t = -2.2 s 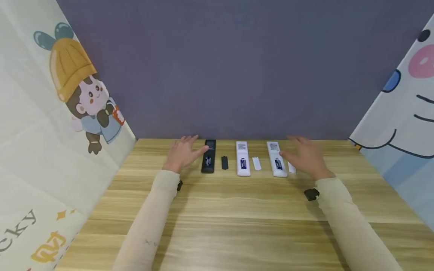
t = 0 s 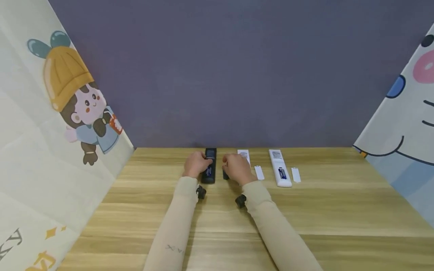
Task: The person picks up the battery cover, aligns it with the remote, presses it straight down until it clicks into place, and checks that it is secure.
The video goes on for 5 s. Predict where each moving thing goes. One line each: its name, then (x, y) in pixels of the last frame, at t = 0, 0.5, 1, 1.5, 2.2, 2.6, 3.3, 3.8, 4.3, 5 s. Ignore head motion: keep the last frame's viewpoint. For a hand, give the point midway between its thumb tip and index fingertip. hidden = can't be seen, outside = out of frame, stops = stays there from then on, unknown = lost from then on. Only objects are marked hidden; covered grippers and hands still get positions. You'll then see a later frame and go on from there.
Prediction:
black battery cover: (225, 174) (225, 173) (224, 173) (225, 175) (225, 174) (226, 173) (226, 173) (227, 169) (227, 163) (223, 161)
right hand: (225, 164) (226, 168) (226, 170) (226, 171) (225, 170) (226, 168) (225, 167) (228, 163) (230, 157) (228, 155)

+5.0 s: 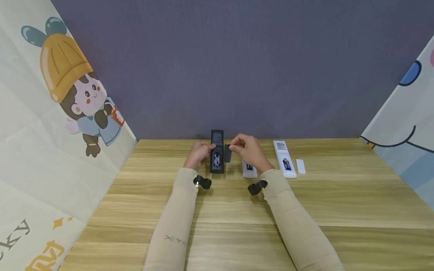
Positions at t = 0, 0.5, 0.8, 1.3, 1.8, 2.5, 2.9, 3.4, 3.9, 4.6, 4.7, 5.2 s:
black battery cover: (227, 154) (224, 154) (223, 154) (221, 156) stops
right hand: (231, 147) (230, 147) (229, 146) (226, 148) (223, 150) (222, 151) (221, 152) (221, 154) (221, 154) (221, 153) (222, 152) (224, 151)

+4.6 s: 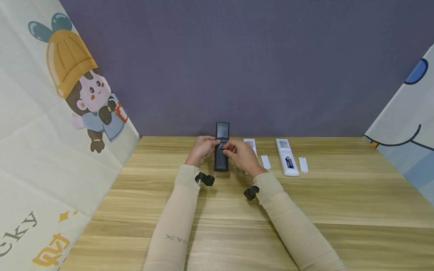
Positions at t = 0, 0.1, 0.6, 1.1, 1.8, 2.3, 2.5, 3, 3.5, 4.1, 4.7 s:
right hand: (224, 151) (225, 150) (227, 148) (229, 147) (229, 147) (229, 147) (229, 148) (229, 148) (230, 145) (230, 142) (224, 149)

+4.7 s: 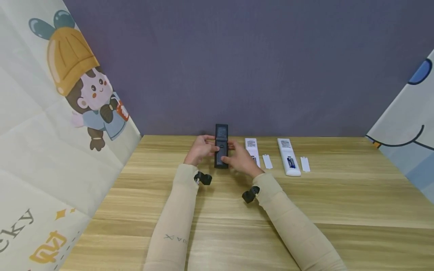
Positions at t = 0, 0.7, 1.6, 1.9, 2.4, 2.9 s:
right hand: (225, 149) (223, 157) (223, 160) (225, 155) stops

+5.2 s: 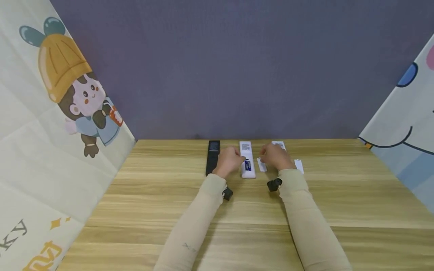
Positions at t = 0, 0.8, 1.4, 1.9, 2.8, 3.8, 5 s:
white battery cover: (262, 165) (261, 165) (262, 167) (262, 165) (262, 164) (261, 159) (253, 163)

